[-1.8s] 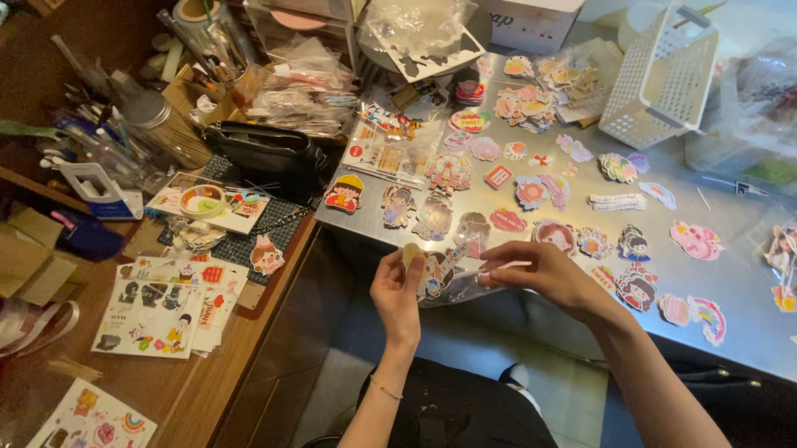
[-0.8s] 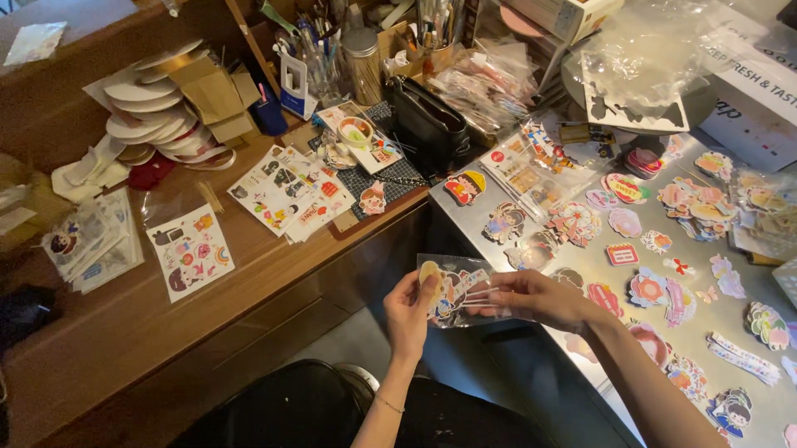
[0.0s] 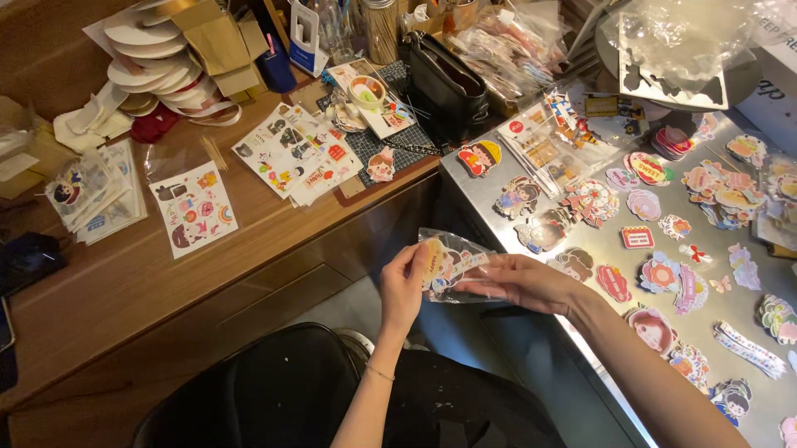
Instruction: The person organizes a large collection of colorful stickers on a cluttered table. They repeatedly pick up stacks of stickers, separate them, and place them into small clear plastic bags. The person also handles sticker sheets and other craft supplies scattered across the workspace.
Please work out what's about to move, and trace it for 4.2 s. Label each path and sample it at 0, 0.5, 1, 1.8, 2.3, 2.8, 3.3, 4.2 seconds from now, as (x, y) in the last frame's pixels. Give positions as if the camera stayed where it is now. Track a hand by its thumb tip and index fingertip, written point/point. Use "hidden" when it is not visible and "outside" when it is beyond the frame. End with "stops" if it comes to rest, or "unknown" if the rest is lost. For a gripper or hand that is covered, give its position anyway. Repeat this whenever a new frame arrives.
clear plastic bag: (458, 266) (458, 261) (426, 250) (401, 199) (517, 107) outside outside hidden
stack of assorted stickers: (448, 265) (456, 265) (429, 251) (493, 214) (581, 267) (691, 253) (706, 150) (538, 264)
yellow oval sticker: (432, 255) (451, 253) (433, 242) (498, 207) (595, 260) (702, 248) (715, 146) (552, 256)
left hand: (426, 248)/(434, 245) (444, 245)/(440, 240) (400, 229)/(401, 228) (352, 190)/(365, 195) (490, 137)/(477, 128) outside (695, 130)/(696, 116) (560, 245)/(565, 250)
right hand: (482, 271)/(464, 272) (467, 261)/(455, 262) (431, 250)/(430, 252) (499, 211)/(497, 216) (599, 273)/(587, 270) (711, 254)/(689, 258) (708, 167)/(691, 163) (575, 265)/(613, 255)

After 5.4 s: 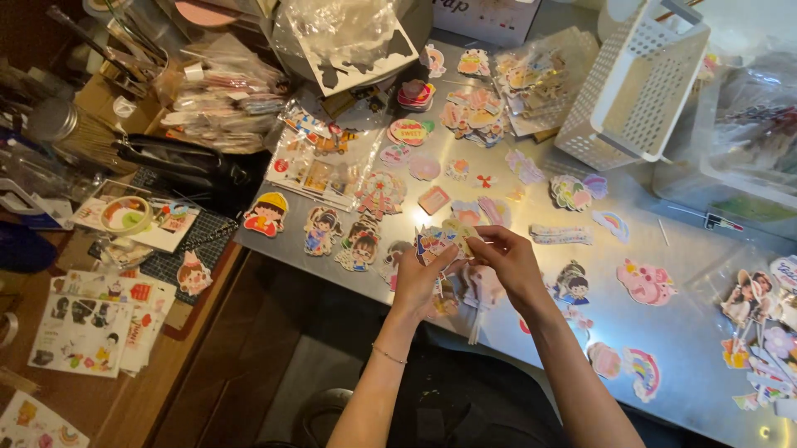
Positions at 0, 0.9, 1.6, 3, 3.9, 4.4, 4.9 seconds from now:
stack of assorted stickers: (441, 244) (381, 178) (384, 185) (394, 198) (468, 285) (452, 348) (213, 388)
yellow oval sticker: (463, 235) (478, 148) (467, 98) hidden hidden hidden hidden
girl in blue dress sticker: (435, 244) (376, 173) (384, 181) (412, 186) (575, 282) (569, 278) (569, 278)
peach sticker with green leaves: hidden hidden hidden hidden (474, 275) (469, 327) (243, 345)
white text banner sticker: hidden hidden hidden (384, 201) (467, 304) (452, 370) (224, 395)
left hand: (457, 248)/(450, 238) (393, 175)/(398, 173) (394, 189)/(396, 183) (409, 198)/(408, 197) (467, 277)/(471, 268) (462, 334)/(466, 323) (205, 379)/(217, 354)
right hand: (470, 241)/(473, 233) (474, 155)/(489, 154) (480, 91)/(483, 82) (421, 186)/(426, 184) (580, 282)/(589, 271) (468, 326)/(469, 312) (236, 346)/(244, 329)

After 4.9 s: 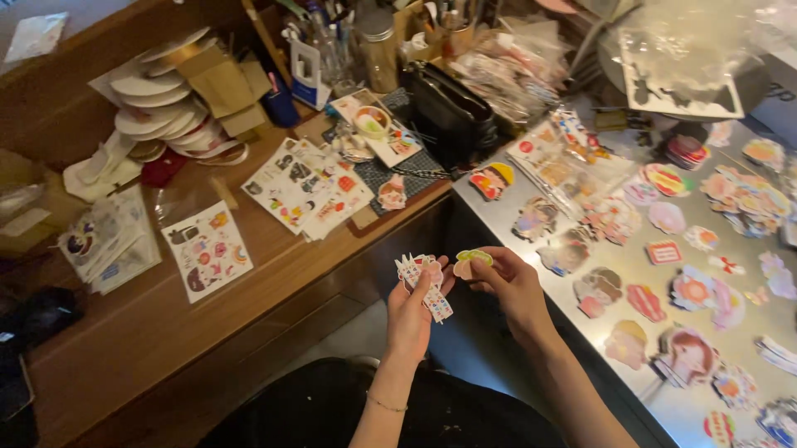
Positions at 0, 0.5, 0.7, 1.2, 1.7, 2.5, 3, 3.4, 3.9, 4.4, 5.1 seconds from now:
stack of assorted stickers: (423, 281) (392, 245) (447, 259) (581, 333) (672, 411) (610, 212) (620, 226) (703, 284) (661, 304) (613, 224) (631, 191)
peach sticker with green leaves: (472, 263) (432, 238) (477, 248) outside outside (732, 255) outside outside outside (780, 153) (782, 151)
white text banner sticker: (428, 292) (392, 256) (445, 273) (578, 344) (673, 428) (604, 228) (616, 240) (701, 303) (661, 320) (615, 237) (631, 202)
left hand: (429, 270)/(434, 258) (395, 235)/(408, 229) (455, 250)/(462, 243) (595, 329)/(597, 321) (694, 411)/(682, 389) (615, 204)/(617, 203) (618, 224)/(619, 222) (708, 271)/(718, 268) (675, 298)/(672, 285) (627, 213)/(586, 224) (638, 184)/(636, 185)
right hand: (472, 259)/(473, 251) (429, 234)/(438, 227) (479, 243)/(484, 228) outside outside (745, 263)/(750, 263) outside/(787, 285) unknown

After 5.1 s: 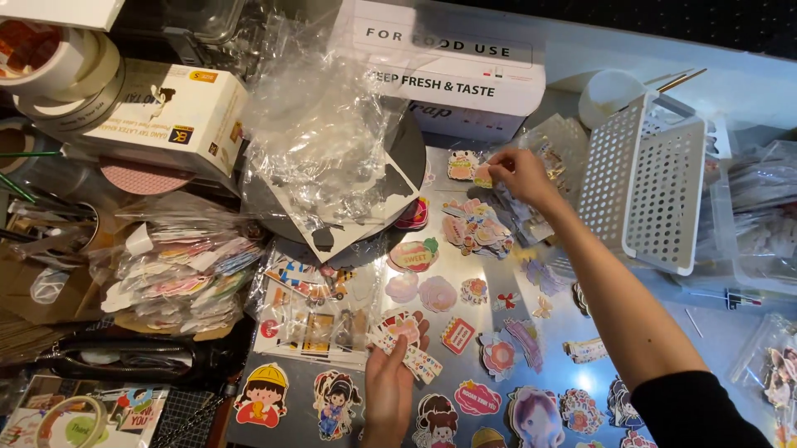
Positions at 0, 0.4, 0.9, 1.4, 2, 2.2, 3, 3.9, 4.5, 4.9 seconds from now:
stack of assorted stickers: (403, 341) (394, 348) (390, 339) (406, 343) (422, 359) (407, 354) (528, 397) outside outside outside
peach sticker with green leaves: (484, 175) (466, 162) (479, 158) (510, 212) hidden hidden (637, 313) (603, 306) stops
white text banner sticker: (411, 356) (400, 366) (395, 353) (411, 358) (428, 370) (412, 367) (527, 406) outside outside outside
left hand: (403, 338)/(404, 318) (394, 347)/(399, 341) (390, 331)/(394, 317) (406, 338)/(410, 321) (427, 353)/(419, 332) (410, 351)/(403, 330) (534, 394)/(524, 362) outside/(524, 437) outside outside/(521, 433)
right hand: (489, 166)/(490, 166) (474, 168)/(464, 152) (482, 158)/(485, 156) (502, 215)/(509, 208) (448, 225)/(468, 211) (453, 225)/(467, 212) (652, 310)/(647, 303) outside outside outside

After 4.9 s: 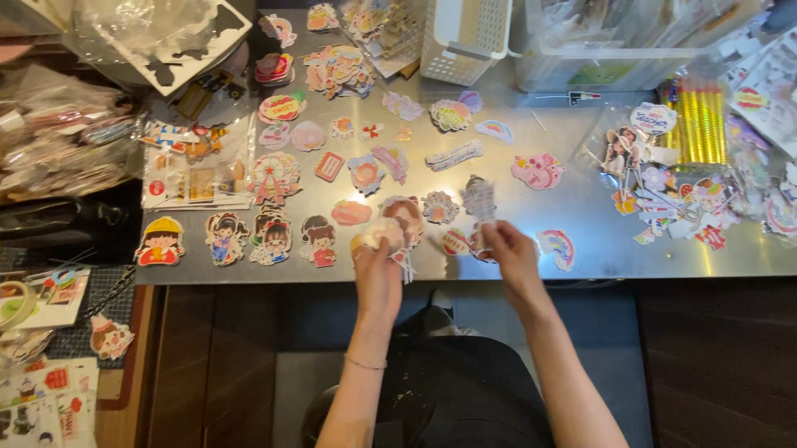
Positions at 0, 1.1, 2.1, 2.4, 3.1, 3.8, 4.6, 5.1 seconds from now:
stack of assorted stickers: (379, 239) (376, 245) (353, 245) (331, 224) (363, 178) (330, 197) (334, 188) hidden
white text banner sticker: (483, 214) (458, 161) stops
small pink sticker: (387, 233) (377, 240) (357, 237) (336, 216) (374, 175) (399, 100) hidden hidden
thin white sticks: hidden (403, 273) (367, 275) (347, 256) (347, 239) (348, 224) (344, 226) (326, 235)
dark-haired girl sticker with red bow: (373, 243) (373, 248) (350, 248) (329, 227) (360, 182) (330, 197) (335, 185) (377, 204)
left hand: (384, 238)/(383, 223) (374, 247)/(369, 232) (348, 250)/(343, 245) (328, 225)/(334, 217) (357, 189)/(356, 175) (328, 201)/(329, 196) (335, 195)/(332, 186) (326, 235)/(330, 220)
right hand: (486, 226)/(481, 226) (480, 161)/(477, 153) (410, 188)/(410, 193) (385, 133)/(388, 141) (380, 168)/(381, 161) (406, 96)/(408, 97) (338, 185)/(340, 178) (382, 201)/(383, 197)

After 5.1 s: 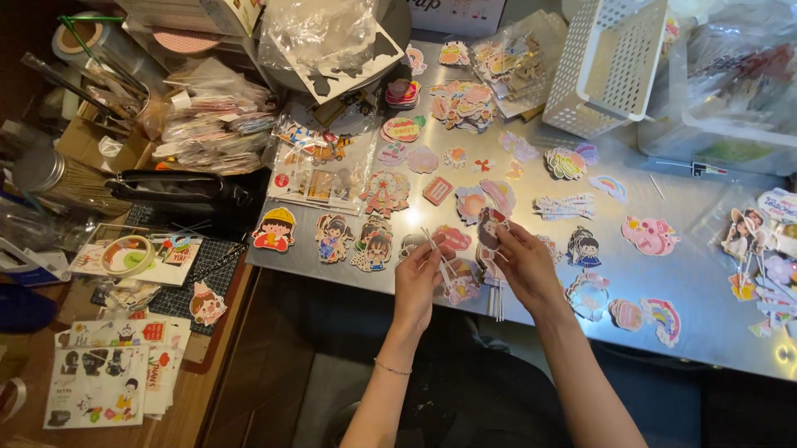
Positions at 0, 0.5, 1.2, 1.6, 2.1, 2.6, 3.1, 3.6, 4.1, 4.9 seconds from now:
thin white sticks: (436, 251) (351, 264) hidden hidden hidden hidden hidden hidden hidden hidden
dark-haired girl sticker with red bow: (491, 233) (492, 254) (297, 260) (258, 241) (327, 273) (477, 308) (363, 336) (369, 271) (436, 259) (456, 302)
small round patterned sticker: hidden hidden hidden hidden (284, 307) (412, 313) (347, 323) (477, 250) (573, 285) (509, 260)
left hand: (438, 252)/(441, 238) (353, 265)/(349, 263) (188, 239)/(172, 232) (159, 236)/(169, 233) (287, 302)/(290, 300) (415, 315)/(410, 309) (342, 337)/(356, 324) (366, 270)/(367, 267) (435, 261)/(430, 256) (454, 301)/(445, 285)
right hand: (498, 231)/(496, 227) (497, 253)/(496, 251) (300, 254)/(302, 248) (263, 233)/(267, 231) (335, 267)/(336, 267) (477, 303)/(467, 292) (364, 324)/(361, 314) (477, 255)/(484, 246) (585, 286)/(590, 285) (520, 263)/(515, 253)

